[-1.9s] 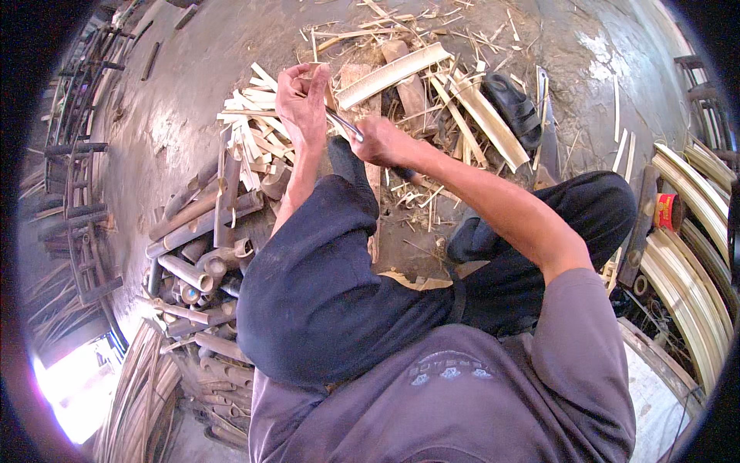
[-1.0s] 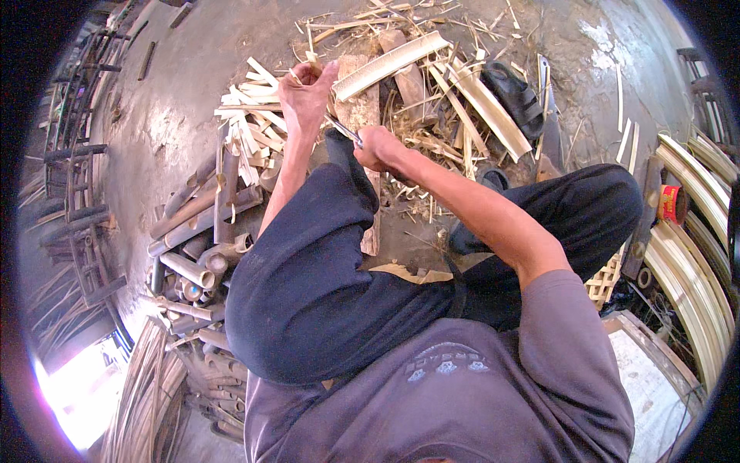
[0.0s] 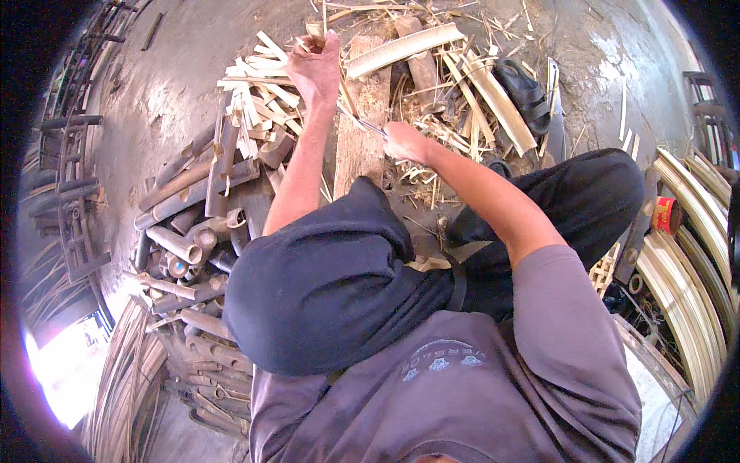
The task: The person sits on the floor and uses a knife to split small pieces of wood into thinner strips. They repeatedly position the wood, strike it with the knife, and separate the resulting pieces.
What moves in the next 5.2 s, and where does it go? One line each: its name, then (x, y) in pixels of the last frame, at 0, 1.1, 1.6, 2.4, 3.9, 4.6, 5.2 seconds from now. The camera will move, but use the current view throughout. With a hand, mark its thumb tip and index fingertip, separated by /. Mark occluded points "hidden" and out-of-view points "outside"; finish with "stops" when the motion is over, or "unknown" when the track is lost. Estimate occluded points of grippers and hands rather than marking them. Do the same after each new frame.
long knife with black handle: (368, 125) (327, 184) (355, 152) (383, 137) (449, 30) (438, 8) (407, 75)
flat pale bamboo strip: (328, 58) (296, 159) (301, 153) (301, 131) (309, 150) (255, 65) (255, 65)
narrow pale bamboo strip: (397, 43) (397, 43) (397, 43) (397, 43) (397, 43) (384, 40) (260, 126)
left hand: (329, 33)/(323, 47) (246, 179)/(269, 174) (255, 170)/(279, 165) (310, 134)/(308, 128) (316, 175)/(321, 168) (352, 75)/(344, 70) (202, 153)/(214, 147)
right hand: (386, 146)/(389, 140) (348, 201)/(343, 189) (373, 179)/(372, 173) (398, 163)/(400, 158) (472, 64)/(480, 68) (371, 67)/(378, 36) (424, 118)/(436, 106)

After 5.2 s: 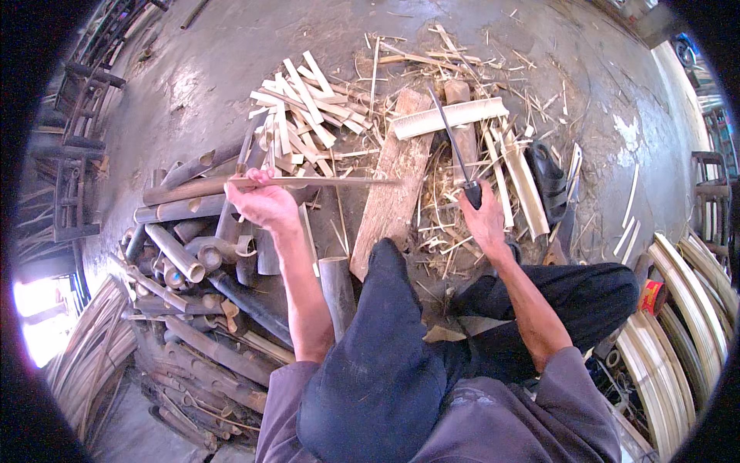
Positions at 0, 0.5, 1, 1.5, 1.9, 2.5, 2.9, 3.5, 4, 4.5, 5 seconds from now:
long knife with black handle: (456, 148) (351, 224) (381, 226) (415, 218) (375, 196) (384, 218) (393, 212) (530, 114) (496, 205) (501, 199) (467, 170)
narrow pale bamboo strip: (314, 182) (372, 213) (387, 194) (338, 179) (373, 190) (379, 193) (394, 190) (322, 175) (322, 106) stops
wide curved bamboo piece: (449, 117) (449, 117) (449, 117) (449, 117) (449, 117) (449, 117) (449, 117) (449, 117) (459, 114) (437, 106) (355, 155)
left hand: (233, 178)/(248, 176) (285, 218)/(297, 218) (281, 191)/(293, 175) (365, 177)/(354, 162) (373, 235)/(380, 214) (369, 231)/(363, 226) (380, 231)/(372, 234) (334, 179)/(336, 190) (415, 134)/(409, 119) (397, 139)/(397, 139) (366, 150)/(355, 151)
right hand: (462, 197)/(475, 185) (390, 259)/(398, 256) (399, 245)/(403, 245) (425, 239)/(433, 241) (431, 202)/(441, 189) (432, 226)/(444, 215) (447, 224)/(457, 213) (538, 167)/(541, 169) (489, 248)/(491, 255) (487, 233)/(489, 242) (478, 233)/(475, 217)

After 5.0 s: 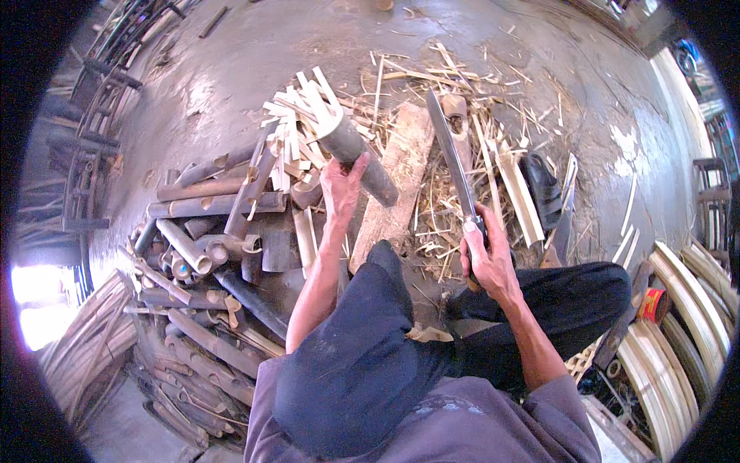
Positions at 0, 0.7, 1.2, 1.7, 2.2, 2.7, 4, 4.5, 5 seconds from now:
long knife with black handle: (456, 170) (396, 157) (395, 155) (398, 117) (468, 131) (434, 155) (376, 166) (375, 189) (404, 170)
wide curved bamboo piece: (356, 156) (383, 175) (391, 179) (387, 141) (461, 147) stops
dark-backed bamboo strip: hidden hidden hidden hidden (417, 143) (356, 173) (364, 245) (342, 192) (354, 218)
left hand: (366, 154)/(358, 155) (397, 181)/(390, 173) (401, 184)/(392, 178) (392, 155)/(381, 141) (408, 159)/(401, 155) (359, 173)/(364, 171) (353, 233)/(375, 235) (353, 211)/(354, 202) (350, 234)/(363, 245)
right hand: (466, 227)/(464, 214) (424, 201)/(414, 183) (425, 215)/(424, 193) (424, 186)/(427, 166) (493, 177)/(500, 163) (463, 200)/(469, 175) (416, 180)/(420, 167) (409, 212)/(418, 201) (430, 191)/(437, 185)

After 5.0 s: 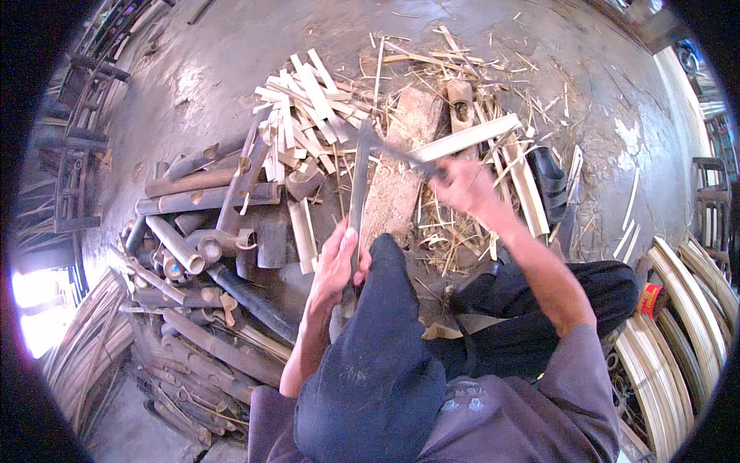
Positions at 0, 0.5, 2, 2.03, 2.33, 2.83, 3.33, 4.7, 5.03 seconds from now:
long knife with black handle: (407, 160) (467, 161) (365, 213) (382, 208) (398, 208) (387, 212) (402, 220) (362, 210) (381, 202)
dark-backed bamboo strip: (356, 214) (349, 228) (340, 199) (337, 200) (338, 202) (341, 196) (330, 196) (351, 195) (342, 193)
left hand: (352, 232)/(366, 242) (346, 231)/(343, 205) (266, 204)/(289, 221) (262, 206)/(286, 222) (266, 210)/(293, 221) (273, 207)/(296, 213) (283, 190)/(302, 196) (280, 206)/(271, 200) (272, 195)/(264, 192)
right hand: (435, 183)/(442, 176) (455, 174)/(467, 175) (388, 238)/(399, 234) (398, 234)/(410, 234) (412, 232)/(419, 232) (404, 238)/(412, 235) (417, 242)/(423, 246) (383, 246)/(389, 238) (397, 232)/(404, 234)

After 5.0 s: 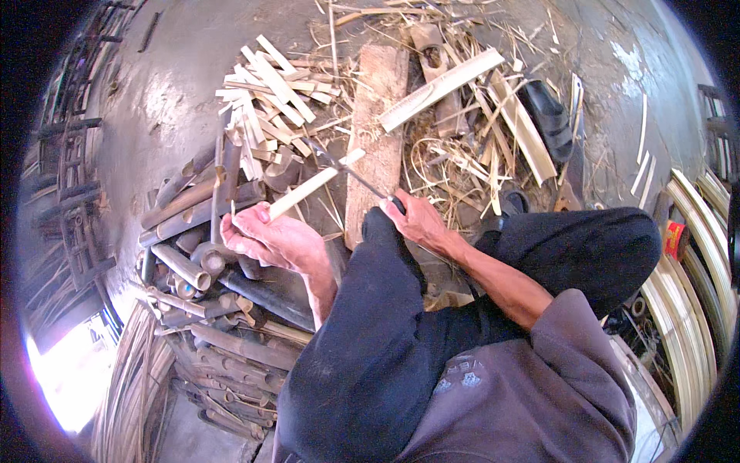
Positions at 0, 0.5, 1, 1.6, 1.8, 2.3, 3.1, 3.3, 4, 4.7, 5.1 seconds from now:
long knife with black handle: (360, 179) (329, 200) (337, 201) (375, 177) (385, 180) (386, 166) (389, 86) (388, 64) (362, 146) (366, 148) (366, 141)
dark-backed bamboo strip: (302, 191) (301, 189) (299, 191) (299, 188) (299, 192) (298, 184) (284, 158) (305, 170) (364, 166) (378, 161) (379, 160)
left hand: (230, 218)/(225, 215) (231, 217)/(225, 212) (230, 211)/(221, 210) (233, 213)/(224, 211) (237, 210)/(226, 206) (223, 208)/(218, 195) (291, 154)/(285, 140) (308, 159)/(296, 146) (381, 171)/(368, 166) (392, 174)/(379, 150) (393, 170)/(382, 147)
right hand: (382, 208)/(392, 206) (366, 220)/(374, 214) (366, 224)/(375, 218) (391, 200)/(399, 200) (396, 195)/(405, 196) (405, 189)/(417, 185) (403, 136)/(410, 142) (412, 141)/(414, 97) (406, 192)/(381, 182) (414, 183)/(412, 231) (414, 180)/(408, 221)

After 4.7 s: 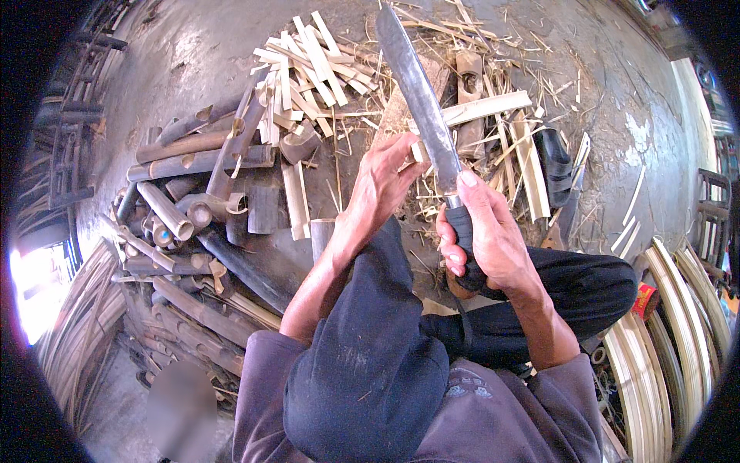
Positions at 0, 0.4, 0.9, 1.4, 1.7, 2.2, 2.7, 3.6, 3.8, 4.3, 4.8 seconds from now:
long knife with black handle: (432, 130) (434, 124) (437, 129) (429, 119) (426, 126) (422, 114) (396, 112) (372, 169) (313, 189) (371, 174) (400, 170)
dark-backed bamboo strip: (417, 152) (420, 150) (424, 149) (417, 141) (415, 142) (417, 136) (391, 149) (327, 168) (326, 165) (326, 167) (318, 159)
left hand: (425, 167)/(422, 142) (430, 163)/(428, 139) (429, 162)/(428, 139) (419, 154)/(424, 130) (417, 155)/(423, 132) (423, 149)/(420, 134) (393, 164)/(381, 149) (256, 174)/(282, 191) (257, 178)/(282, 193) (254, 181)/(277, 189) (222, 177)/(247, 143)
right hand: (468, 170)/(448, 215) (468, 168)/(445, 206) (467, 174)/(440, 159) (456, 177)/(434, 147) (445, 181)/(428, 148) (441, 181)/(429, 146) (421, 184)/(415, 153) (389, 198)/(391, 214) (371, 213)/(373, 225) (393, 199)/(394, 213) (416, 196)/(416, 207)

